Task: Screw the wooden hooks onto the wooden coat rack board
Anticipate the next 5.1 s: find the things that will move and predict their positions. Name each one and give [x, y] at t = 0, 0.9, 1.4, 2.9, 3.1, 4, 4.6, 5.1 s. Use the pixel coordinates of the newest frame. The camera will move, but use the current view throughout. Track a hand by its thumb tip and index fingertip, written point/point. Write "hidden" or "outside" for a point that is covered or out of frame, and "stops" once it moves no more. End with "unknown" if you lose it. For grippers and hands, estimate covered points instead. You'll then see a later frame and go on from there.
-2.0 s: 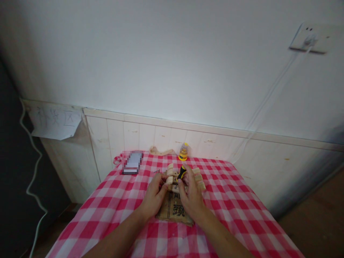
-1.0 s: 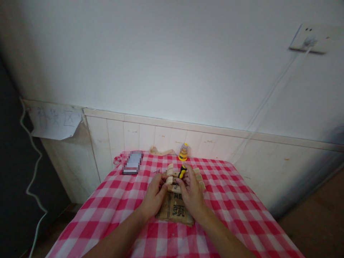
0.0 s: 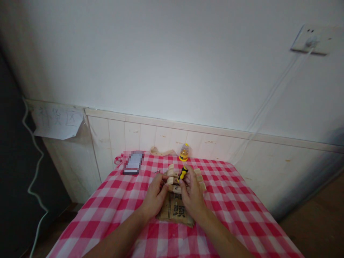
yellow and black screwdriver: [183, 173] [183, 173] [184, 174] [184, 173] [184, 174] [183, 174] [195, 169] [192, 172]
right hand: [181, 179]/[183, 164] [179, 178]/[183, 164] [183, 178]/[185, 164] [182, 177]/[184, 165] [183, 178]/[185, 164] [182, 179]/[183, 166] [193, 174]/[196, 160] [190, 177]/[190, 163]

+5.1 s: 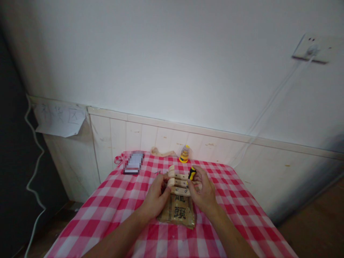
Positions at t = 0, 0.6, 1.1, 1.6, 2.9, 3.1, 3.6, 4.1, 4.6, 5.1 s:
right hand: [191, 179]/[191, 165] [193, 176]/[191, 170] [195, 178]/[193, 172] [195, 179]/[198, 172] [196, 180]/[197, 172] [196, 179]/[197, 172] [195, 181]/[197, 173] [194, 182]/[195, 171] stops

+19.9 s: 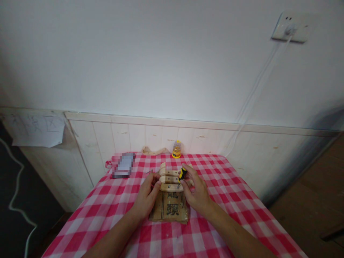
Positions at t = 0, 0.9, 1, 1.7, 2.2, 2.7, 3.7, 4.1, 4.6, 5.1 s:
yellow and black screwdriver: [183, 173] [183, 174] [183, 174] [183, 171] [175, 166] [175, 168] stops
right hand: [183, 180]/[181, 165] [182, 178]/[181, 164] [182, 179]/[181, 164] [182, 176]/[180, 161] [172, 172]/[172, 156] [174, 174]/[174, 159] [171, 175]/[171, 161] [171, 175]/[174, 161] stops

